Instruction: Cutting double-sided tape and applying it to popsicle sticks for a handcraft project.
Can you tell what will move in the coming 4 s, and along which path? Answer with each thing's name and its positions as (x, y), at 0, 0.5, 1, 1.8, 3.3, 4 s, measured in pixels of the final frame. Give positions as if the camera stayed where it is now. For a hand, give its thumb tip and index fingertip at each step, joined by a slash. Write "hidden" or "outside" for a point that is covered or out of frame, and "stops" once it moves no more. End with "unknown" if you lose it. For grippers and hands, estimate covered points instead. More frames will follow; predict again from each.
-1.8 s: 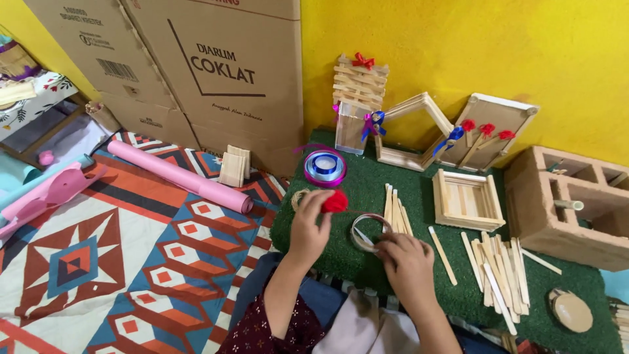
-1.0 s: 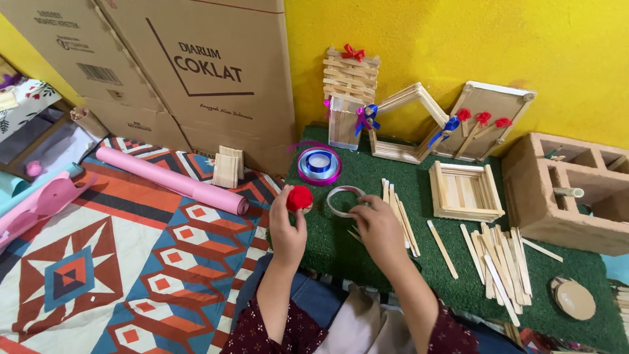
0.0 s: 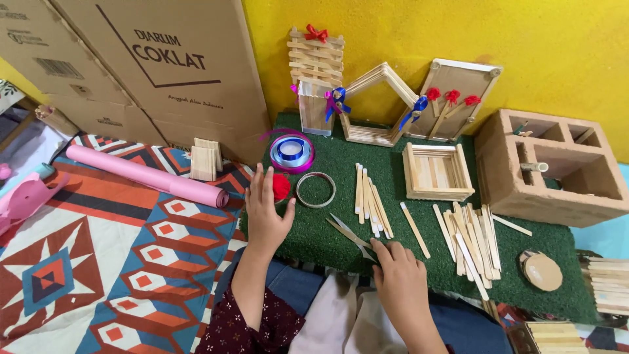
roll of white double-sided tape: (316, 190) (318, 190) (312, 189) (308, 207) (368, 262) (383, 288)
black-handled scissors: (361, 244) (380, 259) (374, 246) (353, 236) stops
left hand: (293, 199)/(270, 169) (318, 207)/(316, 192) (315, 210)/(311, 207) (310, 226)/(314, 225) (360, 280)/(362, 240) (379, 300)/(386, 269)
right hand: (377, 270)/(374, 239) (397, 289)/(387, 260) (382, 273)/(382, 249) (421, 253)/(419, 244) (373, 294)/(384, 276) (398, 293)/(394, 271)

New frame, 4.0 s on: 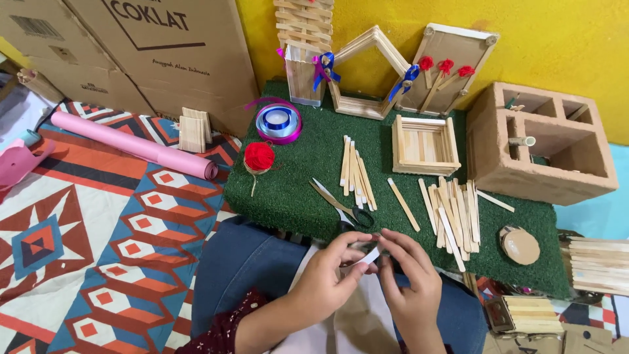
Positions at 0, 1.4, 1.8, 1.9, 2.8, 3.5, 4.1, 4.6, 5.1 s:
roll of white double-sided tape: (368, 258) (317, 221) (336, 240) (339, 241) (348, 250) (334, 254) (318, 240) (322, 234) (319, 222)
black-handled scissors: (341, 208) (379, 226) (384, 258) (380, 257) (385, 262) (376, 262) (361, 252) (363, 252) (357, 250)
left hand: (362, 269)/(371, 239) (313, 231)/(318, 211) (342, 243)/(349, 225) (344, 246)/(352, 225) (350, 265)/(362, 242) (337, 271)/(351, 251) (312, 258)/(331, 226) (319, 253)/(336, 240) (322, 243)/(331, 233)
right hand: (383, 263)/(379, 242) (388, 254)/(384, 227) (370, 295)/(385, 264) (371, 295)/(384, 263) (380, 302)/(391, 266) (375, 300)/(386, 261) (361, 295)/(369, 248) (377, 282)/(373, 247) (356, 291)/(366, 246)

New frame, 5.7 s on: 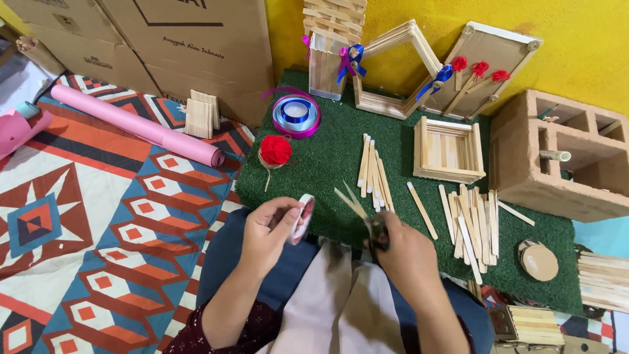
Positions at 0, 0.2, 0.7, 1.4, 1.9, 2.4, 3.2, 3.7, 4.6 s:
roll of white double-sided tape: (302, 218) (306, 226) (326, 234) (339, 250) (379, 256) (371, 249) (378, 253) (380, 250) (355, 240)
black-handled scissors: (367, 219) (350, 211) (343, 205) stops
wooden popsicle stick: (422, 210) (422, 210) (422, 210) (423, 208) (391, 231) (364, 245) (370, 255) (374, 265) (408, 190)
left hand: (295, 214)/(300, 207) (305, 215)/(308, 208) (330, 226)/(334, 218) (344, 241)/(352, 219) (382, 268)/(388, 240) (376, 249)/(391, 248) (385, 258)/(398, 250) (392, 266)/(404, 255) (362, 266)/(364, 226)
right hand: (373, 243)/(383, 219) (355, 238)/(366, 220) (345, 221)/(344, 211) (437, 234)/(444, 217) (418, 255)/(432, 236) (420, 263)/(416, 258) (404, 262)/(406, 261) (402, 258)/(410, 266) (423, 212)/(423, 211)

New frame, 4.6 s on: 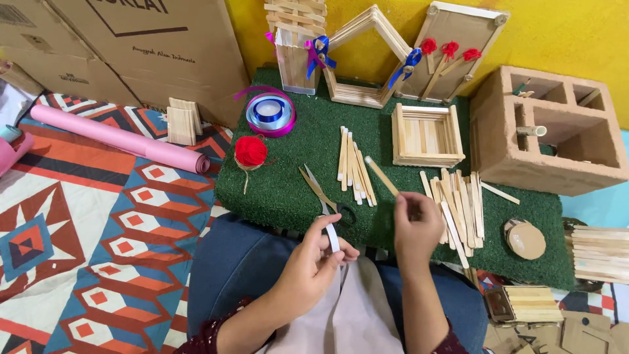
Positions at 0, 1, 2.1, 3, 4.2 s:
roll of white double-sided tape: (330, 232) (304, 226) (302, 241) (313, 242) (320, 266)
black-handled scissors: (324, 200) (324, 200) (327, 206) (360, 255) (368, 264)
left hand: (339, 258)/(338, 218) (324, 252)/(326, 211) (305, 236)/(313, 217) (314, 241)/(325, 224) (326, 266)/(337, 251)
right hand: (401, 199)/(401, 198) (328, 246)/(330, 229) (340, 235)/(341, 207) (357, 297)/(363, 258) (375, 292)/(369, 263)

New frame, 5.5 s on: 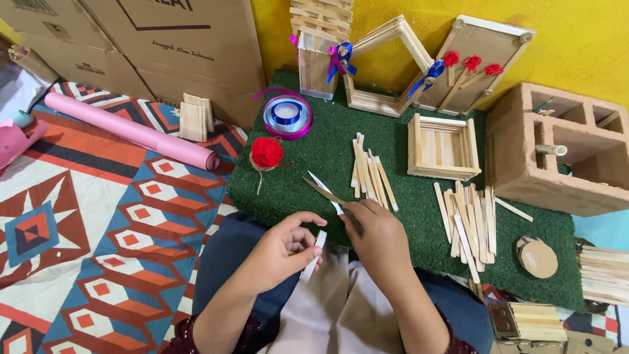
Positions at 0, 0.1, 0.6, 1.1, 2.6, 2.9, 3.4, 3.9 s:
roll of white double-sided tape: (313, 255) (318, 256) (346, 278) (340, 257) (347, 233) (350, 234) (355, 238) (344, 232)
wooden popsicle stick: hidden hidden hidden (476, 219) (364, 244) (368, 243) (372, 248) (359, 245)
left hand: (317, 254)/(324, 225) (323, 254)/(330, 222) (353, 273)/(357, 229) (332, 250)/(343, 226) (365, 259)/(370, 243) (365, 261)/(373, 243) (368, 257)/(376, 246) (346, 235)/(352, 229)
right hand: (346, 220)/(345, 207) (344, 229)/(341, 220) (365, 239)/(365, 232) (480, 240)/(493, 234) (370, 253)/(370, 253) (371, 252)/(369, 249) (368, 253)/(375, 252) (367, 266)/(368, 256)

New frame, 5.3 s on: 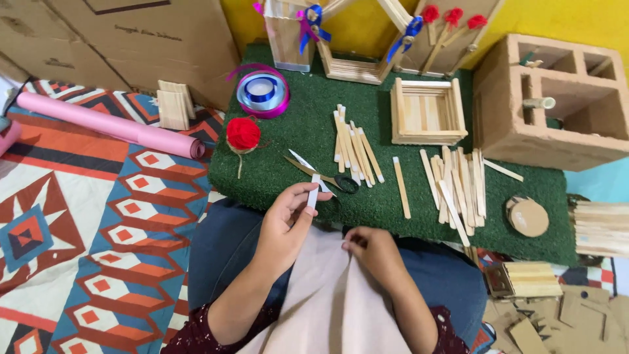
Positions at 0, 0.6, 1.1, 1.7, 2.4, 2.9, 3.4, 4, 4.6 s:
roll of white double-sided tape: (313, 195) (317, 195) (311, 193) (307, 196) (331, 219) (315, 208) (309, 197) (304, 201) (298, 206)
left hand: (310, 208)/(319, 185) (317, 214)/(317, 181) (315, 215)/(313, 189) (313, 217)/(311, 196) (346, 247)/(349, 242) (322, 223)/(336, 208) (313, 216)/(311, 186) (315, 219)/(323, 199) (298, 202)/(304, 192)
right hand: (348, 251)/(345, 243) (355, 250)/(341, 236) (347, 250)/(351, 229) (354, 253)/(349, 243) (361, 245)/(367, 233) (414, 228)/(412, 219) (337, 199)/(337, 182) (326, 213)/(322, 211) (336, 202)/(339, 179)

